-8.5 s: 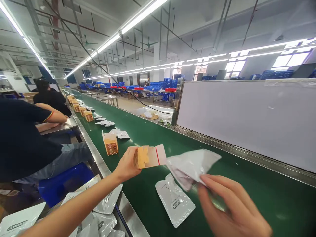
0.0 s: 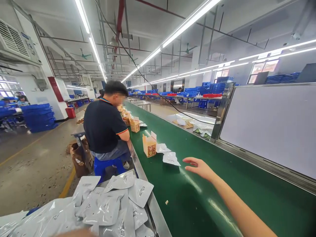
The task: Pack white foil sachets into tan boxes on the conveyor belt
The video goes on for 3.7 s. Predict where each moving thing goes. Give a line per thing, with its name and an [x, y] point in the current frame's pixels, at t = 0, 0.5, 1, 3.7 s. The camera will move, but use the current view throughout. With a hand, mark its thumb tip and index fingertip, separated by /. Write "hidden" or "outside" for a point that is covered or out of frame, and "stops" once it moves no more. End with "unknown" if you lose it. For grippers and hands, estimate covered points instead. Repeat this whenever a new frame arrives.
tan box with open flap: [150, 145] [153, 148] [175, 162] hidden
white foil sachets: [171, 159] [174, 167] [212, 158] hidden
tan box with open flap: [135, 125] [135, 125] [135, 125] [167, 146]
right hand: [187, 166]/[182, 163] [178, 168]/[176, 163] [216, 168]/[220, 165] unknown

